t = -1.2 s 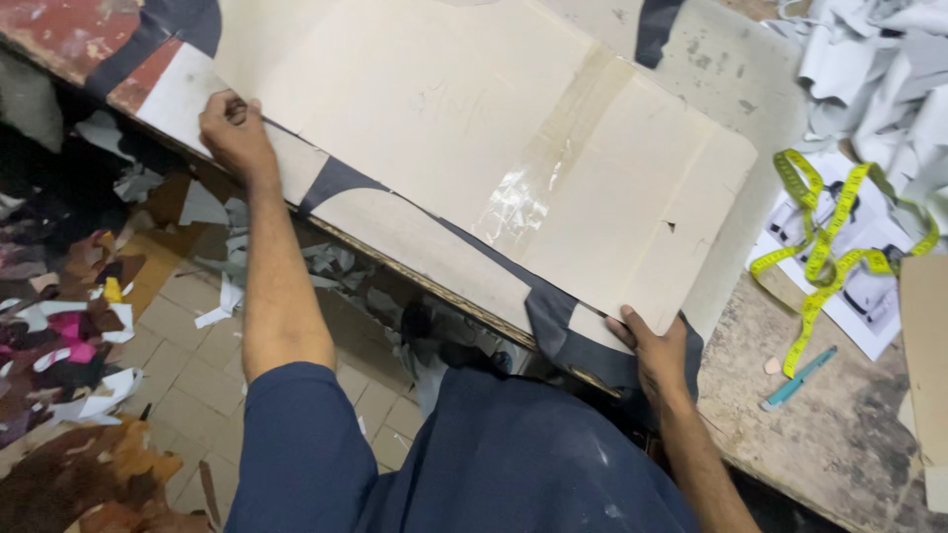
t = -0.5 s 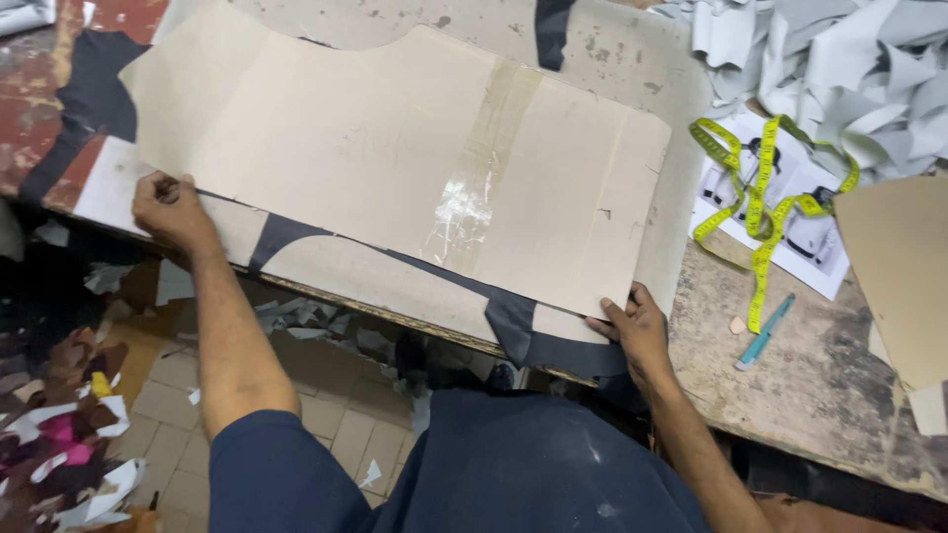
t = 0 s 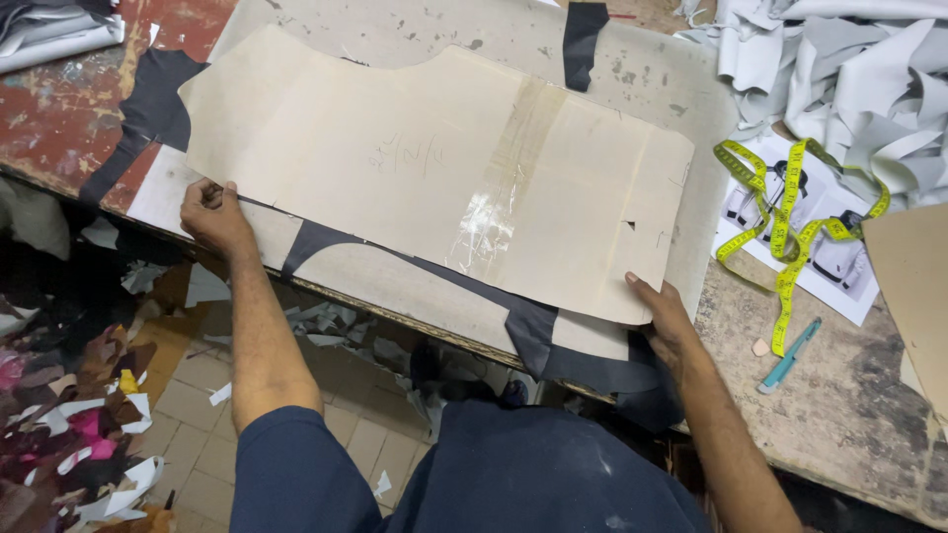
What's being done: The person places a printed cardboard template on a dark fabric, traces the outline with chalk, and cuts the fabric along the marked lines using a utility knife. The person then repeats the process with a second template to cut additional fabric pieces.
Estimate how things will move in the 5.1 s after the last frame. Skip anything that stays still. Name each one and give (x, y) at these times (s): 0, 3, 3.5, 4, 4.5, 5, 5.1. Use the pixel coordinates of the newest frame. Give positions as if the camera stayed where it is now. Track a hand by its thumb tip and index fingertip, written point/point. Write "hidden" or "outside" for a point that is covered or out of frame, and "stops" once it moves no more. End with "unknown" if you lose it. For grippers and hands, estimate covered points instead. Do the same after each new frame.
plain beige cardboard template with tape strip: (437, 170) hidden (662, 286) stops
red and yellow Mousline printed cardboard template: hidden hidden hidden hidden (587, 358) (550, 363) (519, 364)
large dark leather piece: (415, 264) (359, 249) (421, 241) (532, 292) (441, 233) (479, 288) (479, 288)
left hand: (232, 188)/(222, 185) (497, 336)/(499, 322) (588, 289)/(594, 277) (570, 371)/(574, 341) (282, 332)/(264, 322) (343, 384)/(337, 327) (373, 356)/(378, 313)

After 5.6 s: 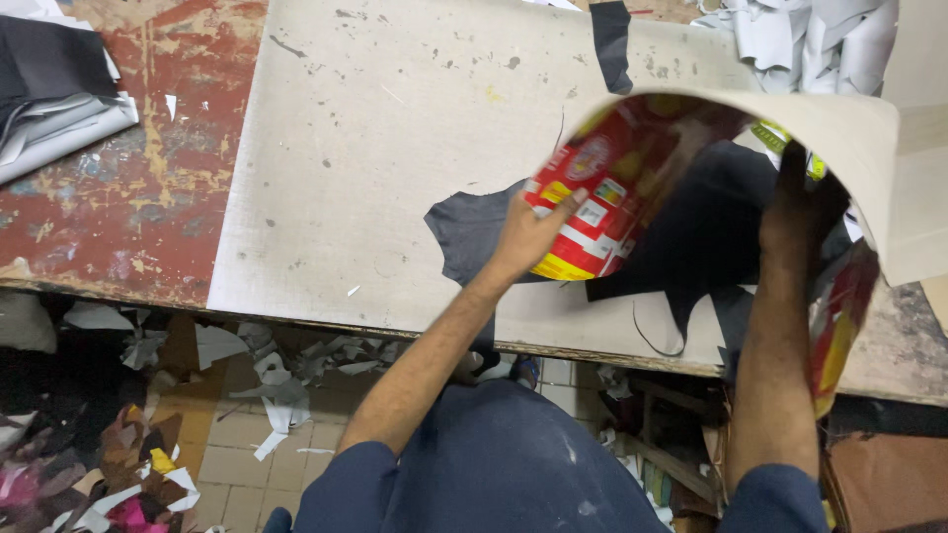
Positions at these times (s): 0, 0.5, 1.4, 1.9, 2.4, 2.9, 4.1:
red and yellow Mousline printed cardboard template: (711, 155) (539, 67) (519, 84) (511, 85) (510, 91) (500, 90) (523, 87)
large dark leather piece: (696, 237) (696, 237) (696, 237) (696, 237) (678, 213) (677, 210) (706, 209)
left hand: (577, 201)/(575, 193) (472, 191)/(461, 180) (426, 222)/(414, 222) (424, 227)/(421, 215) (430, 258)/(428, 247) (440, 263)/(434, 249) (449, 265)/(451, 256)
right hand: (791, 150)/(809, 134) (588, 208)/(602, 186) (539, 220)/(557, 183) (535, 223)/(552, 180) (538, 226)/(555, 184) (540, 228)/(552, 184) (542, 226)/(550, 194)

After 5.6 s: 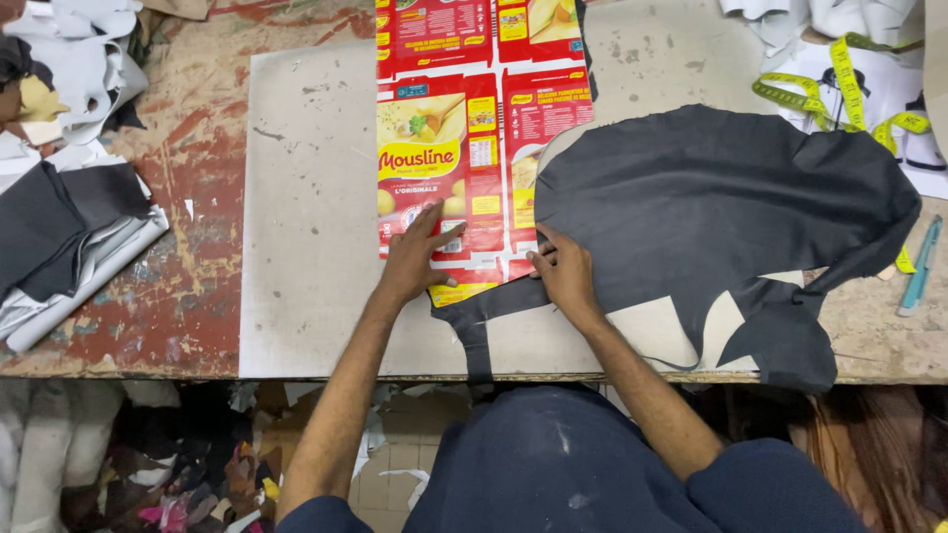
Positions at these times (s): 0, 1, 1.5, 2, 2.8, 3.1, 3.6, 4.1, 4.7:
red and yellow Mousline printed cardboard template: (474, 111) (475, 131) stops
small pale tailor's chalk: hidden hidden hidden (899, 265) (410, 305) (398, 311) (533, 265) (589, 280) (400, 307)
left hand: (450, 287)/(462, 225) (436, 302)/(424, 255) (434, 299)/(425, 256) (420, 296)/(413, 256) (409, 303)/(408, 259) (409, 301)/(412, 259) (413, 303)/(412, 261) (415, 300)/(413, 261) (379, 268)/(384, 254)
right hand: (529, 254)/(534, 224) (532, 253)/(534, 225) (873, 254)/(868, 224) (883, 273)/(905, 259) (424, 313)/(414, 304) (412, 316)/(403, 307) (541, 269)/(535, 262) (587, 283)/(586, 265) (399, 313)/(405, 296)

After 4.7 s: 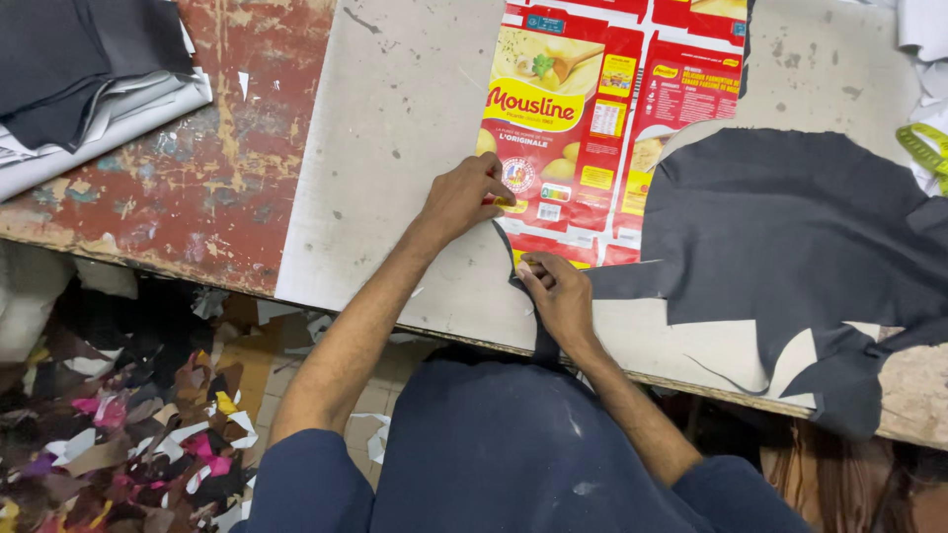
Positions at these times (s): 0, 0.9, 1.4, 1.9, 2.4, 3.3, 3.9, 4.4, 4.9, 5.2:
red and yellow Mousline printed cardboard template: (615, 89) (615, 89) (615, 89) (615, 89) (615, 67) (643, 16) (624, 31) (633, 45) (633, 23) (646, 18)
small pale tailor's chalk: (523, 268) (502, 218) (509, 222) (596, 288) (621, 285) (637, 278) (646, 280) (644, 280) (656, 280) (695, 259)
left hand: (500, 218)/(511, 204) (508, 197)/(521, 200) (508, 196)/(519, 200) (503, 202)/(511, 190) (525, 201)/(494, 146) (560, 165)/(545, 143) (550, 168)/(538, 146) stops
right hand: (522, 274)/(530, 257) (507, 229)/(512, 214) (512, 231)/(518, 219) (588, 293)/(598, 283) (616, 286)/(632, 274) (633, 280)/(663, 258) (641, 279)/(651, 276) (642, 280)/(653, 275) (656, 279)/(670, 268) (693, 258)/(706, 255)

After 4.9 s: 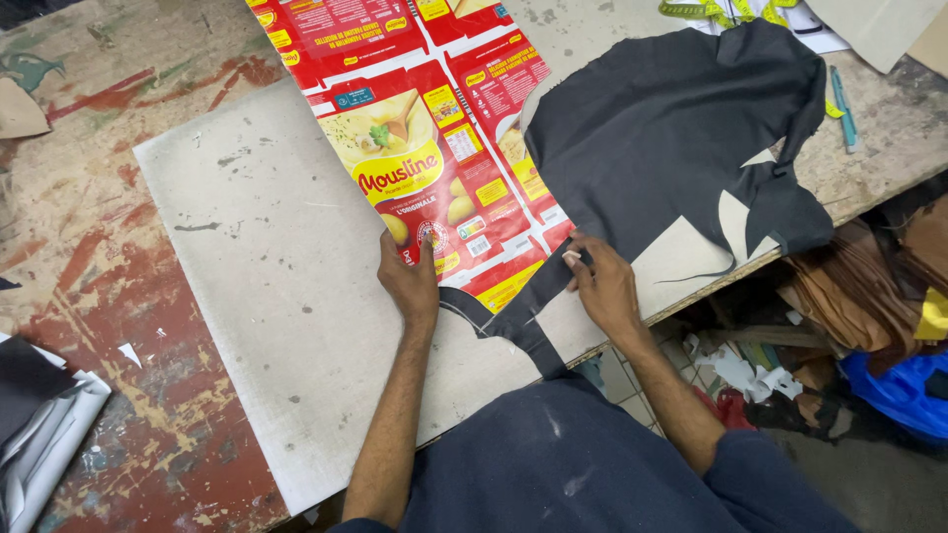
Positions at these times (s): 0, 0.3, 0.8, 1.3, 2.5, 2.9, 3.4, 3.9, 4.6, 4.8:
red and yellow Mousline printed cardboard template: (407, 96) (414, 87) (410, 86) (414, 95) (335, 104) (334, 127) (335, 119) (430, 73) (445, 103) (448, 100)
small pale tailor's chalk: (570, 258) (584, 222) (562, 208) (529, 161) (576, 322) (536, 321) (565, 285) (525, 195) (578, 233) (571, 236)
left hand: (427, 236)/(405, 226) (427, 235)/(404, 223) (426, 237)/(403, 223) (424, 240)/(401, 222) (251, 266)/(211, 249) (396, 293)/(369, 279) (289, 280)/(215, 294) (385, 231)/(335, 237) (449, 287)/(395, 281) (451, 288)/(400, 287)
right hand: (570, 257)/(573, 241) (582, 223)/(589, 213) (560, 213)/(567, 204) (529, 164)/(536, 156) (571, 326)/(574, 312) (540, 325)/(537, 312) (564, 285)/(560, 277) (519, 194)/(512, 192) (576, 239)/(565, 230) (580, 252)/(559, 237)

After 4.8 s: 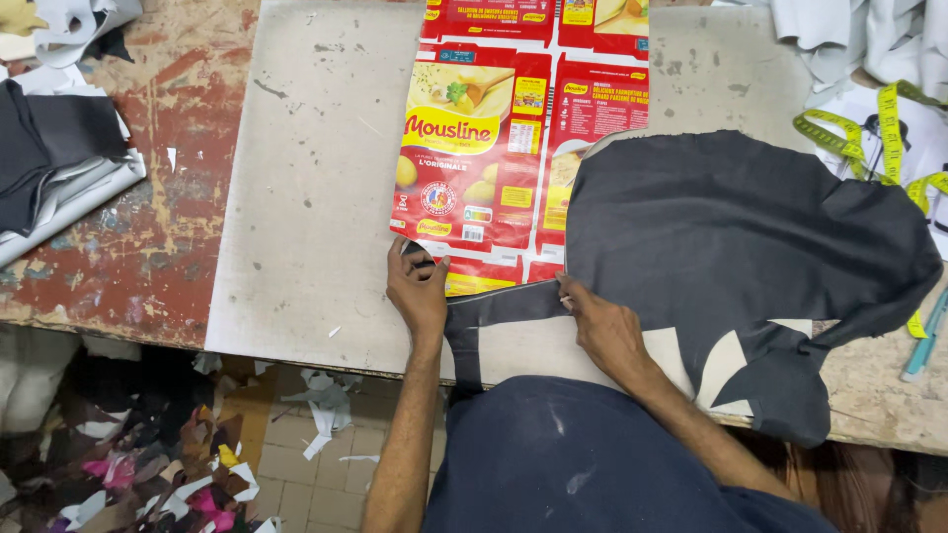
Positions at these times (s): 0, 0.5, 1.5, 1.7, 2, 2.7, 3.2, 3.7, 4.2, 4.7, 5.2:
red and yellow Mousline printed cardboard template: (530, 96) (526, 97) (522, 107) (524, 97) (522, 100) (526, 85) (531, 55) (468, 80) (442, 95) (423, 99) (415, 110)
small pale tailor's chalk: (561, 281) (568, 304) hidden hidden hidden (601, 273) (615, 286) (610, 291) (621, 276) (583, 275) (577, 269)
left hand: (447, 260)/(407, 233) (412, 220)/(397, 206) (417, 224)/(400, 212) (419, 223)/(404, 217) (418, 223)/(406, 225) (416, 219)/(405, 222) (375, 90)/(367, 89) (332, 170)/(325, 170) (300, 193)/(282, 179) (299, 196)/(271, 163) (482, 321)/(432, 258)
right hand: (571, 302)/(562, 277) (575, 312)/(565, 278) (585, 249)/(596, 206) (509, 204)/(537, 142) (460, 205)/(476, 147) (456, 213)/(463, 163) (621, 285)/(618, 262) (606, 298)/(607, 281) (620, 281)/(622, 269) (582, 280)/(585, 265) (576, 275)/(583, 264)

